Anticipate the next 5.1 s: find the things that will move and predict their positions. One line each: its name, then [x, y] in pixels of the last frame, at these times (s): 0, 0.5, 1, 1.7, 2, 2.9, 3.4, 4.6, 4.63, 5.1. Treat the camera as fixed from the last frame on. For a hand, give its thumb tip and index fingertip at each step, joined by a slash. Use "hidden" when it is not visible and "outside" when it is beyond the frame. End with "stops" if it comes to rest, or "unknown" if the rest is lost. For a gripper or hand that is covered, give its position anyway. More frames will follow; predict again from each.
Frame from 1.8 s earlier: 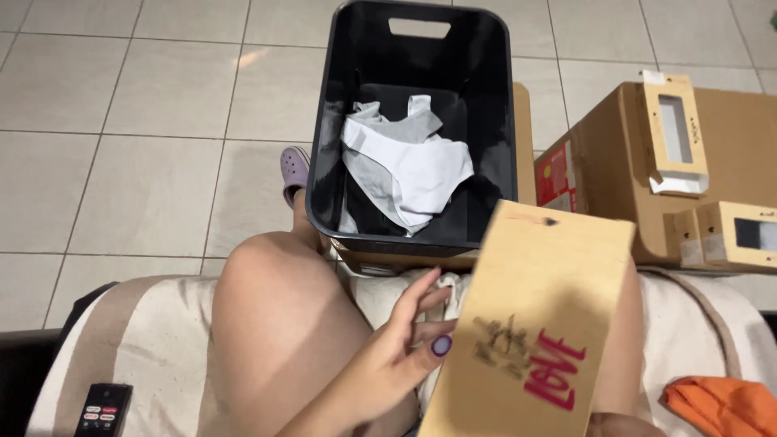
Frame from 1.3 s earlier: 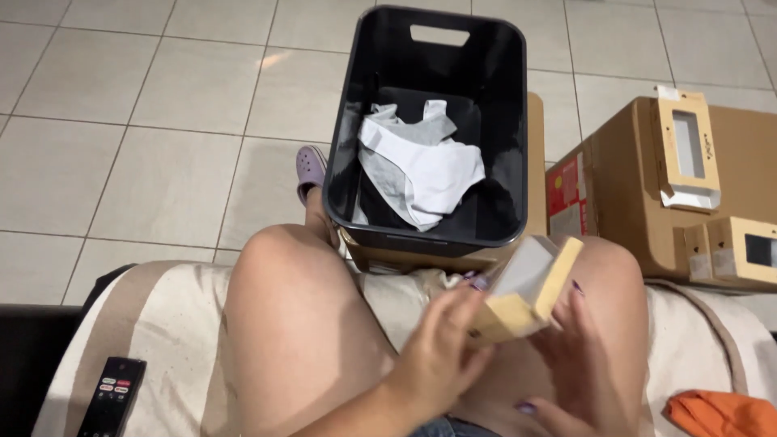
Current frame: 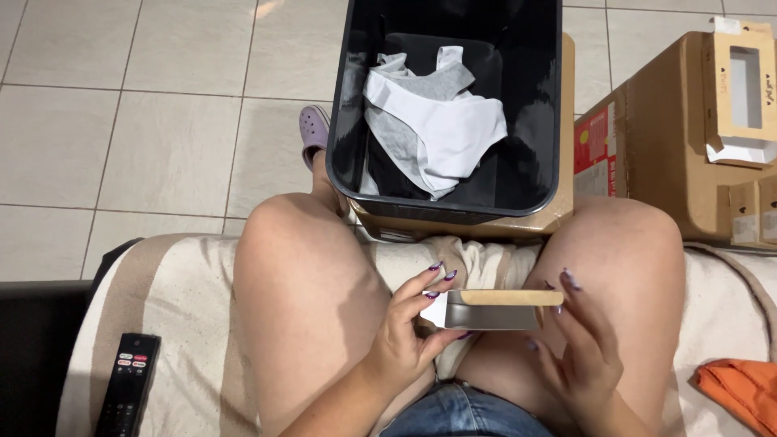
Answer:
small kraft window box: [489, 313] [489, 306] [497, 308] [496, 322] [483, 276] [488, 268] [482, 279] stops
white underwear: [446, 129] [446, 129] [446, 129] [446, 129] [446, 129] [446, 129] [446, 129] [457, 125] [457, 124] [472, 66]
left hand: [462, 333]/[432, 301] [467, 332]/[435, 269] [452, 322]/[450, 296] [449, 343]/[453, 299] [442, 294]/[445, 249] [437, 267]/[449, 238] [395, 262]/[389, 215] [403, 256]/[409, 247] [401, 257]/[408, 247] [386, 247]/[395, 240]
right hand: [535, 337]/[556, 307] [525, 340]/[545, 294] [554, 333]/[547, 296] [546, 351]/[535, 298] [531, 294]/[520, 261] [527, 283]/[527, 251] [616, 255]/[606, 225] [443, 183]/[442, 193] [445, 180]/[444, 190] [519, 25]/outside

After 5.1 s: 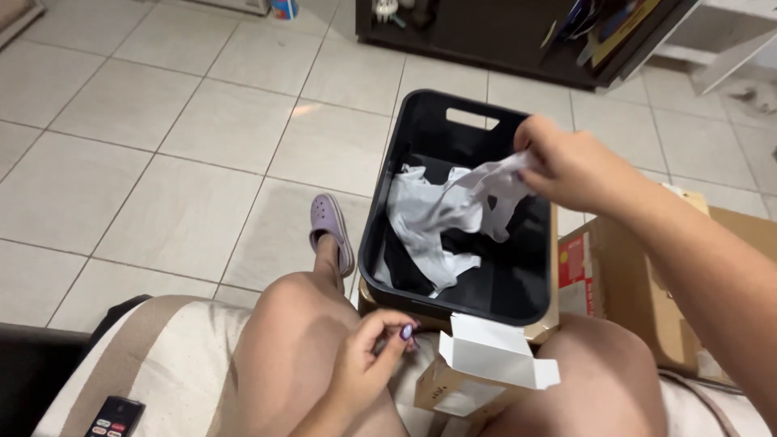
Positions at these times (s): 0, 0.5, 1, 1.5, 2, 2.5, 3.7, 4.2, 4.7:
white underwear: [486, 194] [623, 301] [633, 406] outside outside outside outside outside outside
left hand: [404, 331]/[413, 326] [613, 322]/[595, 238] [461, 351]/[551, 296] outside/[730, 434] outside/[626, 387] outside outside outside outside
right hand: [523, 173]/[523, 151] [715, 194]/[683, 177] [641, 420]/[626, 413] outside outside outside outside outside outside/[689, 423]

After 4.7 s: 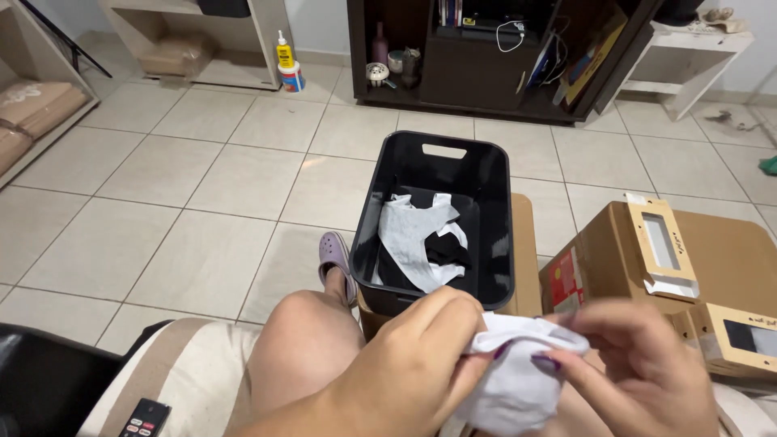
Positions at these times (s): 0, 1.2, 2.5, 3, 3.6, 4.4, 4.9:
small kraft window box: [452, 314] [452, 314] [453, 353] [443, 361] [448, 364] [457, 374] [460, 376]
white underwear: [516, 370] [510, 362] [462, 324] [455, 328] [455, 361] hidden hidden
left hand: [484, 347]/[470, 342] [477, 391]/[465, 341] [441, 347]/[432, 341] [434, 333]/[427, 332] [428, 357]/[410, 324] [434, 370]/[435, 347] [436, 377]/[436, 350]
right hand: [547, 366]/[570, 325] [536, 333]/[538, 337] [489, 325]/[490, 326] [480, 334]/[483, 332] [477, 357]/[466, 357] [425, 387]/[458, 389] [418, 403]/[445, 406]

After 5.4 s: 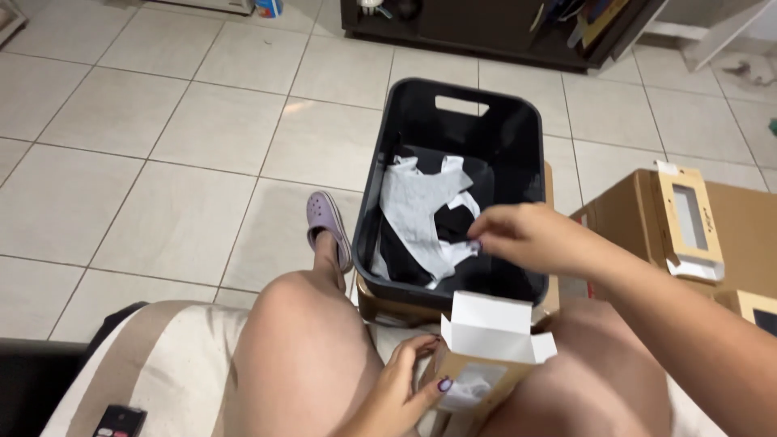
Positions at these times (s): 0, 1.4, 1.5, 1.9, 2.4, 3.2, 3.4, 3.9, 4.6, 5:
small kraft window box: [483, 364] outside stops
white underwear: [467, 388] outside outside hidden hidden hidden hidden hidden hidden hidden
gray underwear: [416, 206] [577, 220] [672, 270] [722, 391] [472, 426] outside outside [631, 424] outside outside
left hand: [445, 381]/[430, 337] [515, 248]/[501, 173] [565, 316]/[569, 236] outside outside outside outside outside outside outside
right hand: [481, 242]/[470, 238] [733, 119]/[707, 84] outside outside [621, 433]/[597, 422] outside outside outside outside outside

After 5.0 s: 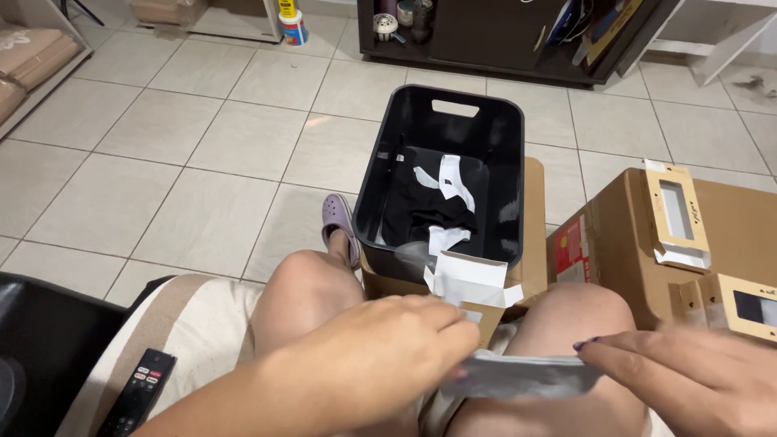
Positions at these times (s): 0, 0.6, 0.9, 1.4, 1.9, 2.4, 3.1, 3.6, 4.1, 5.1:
gray underwear: [524, 375] [539, 378] [552, 364] [526, 419] [538, 374] [522, 367] [511, 349] [529, 386] [527, 382] [481, 344]
left hand: [463, 372]/[446, 357] outside [511, 422]/[497, 399] outside/[512, 419] [500, 372]/[480, 351] [489, 363]/[507, 292] [451, 329]/[474, 273] [466, 363]/[499, 376] [471, 395]/[457, 361] [484, 348]/[477, 308]
right hand: outside/[581, 349] outside/[524, 371] [602, 408]/[579, 403] outside/[556, 426] [550, 381]/[541, 342] [559, 371]/[550, 357] [565, 378]/[546, 374] [556, 353]/[544, 343] [547, 334]/[523, 304] [513, 339]/[511, 326]

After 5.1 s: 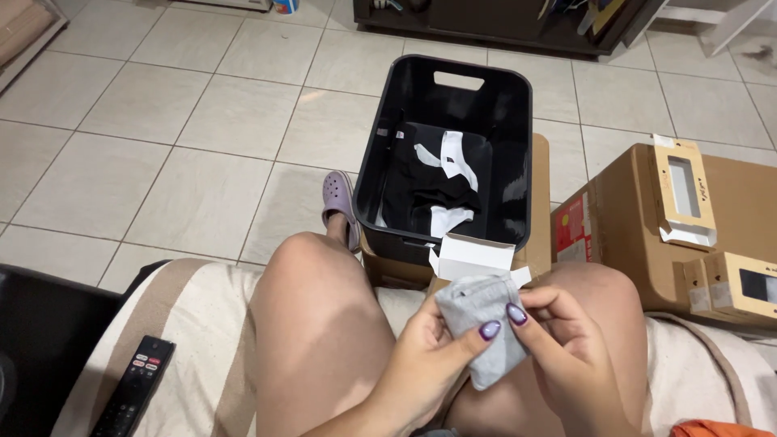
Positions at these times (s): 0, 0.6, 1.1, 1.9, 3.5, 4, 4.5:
small kraft window box: [474, 267] [470, 292] [454, 292] [445, 306] [455, 260] [458, 263] [461, 265]
gray underwear: [486, 325] [496, 237] [474, 275] [463, 298] hidden hidden hidden
black underwear: [416, 185] [416, 185] [416, 185] [416, 185] [416, 185] [399, 180] [398, 157]
left hand: [490, 331]/[481, 289] [457, 293]/[452, 269] [455, 290]/[445, 278] [443, 306]/[436, 272] [422, 311]/[425, 285] unknown
right hand: [518, 320]/[517, 306] [529, 238]/[530, 231] [489, 270]/[492, 272] [473, 315]/[472, 315] [425, 176]/[418, 175] [400, 149]/[413, 150] [431, 111]/[426, 111]

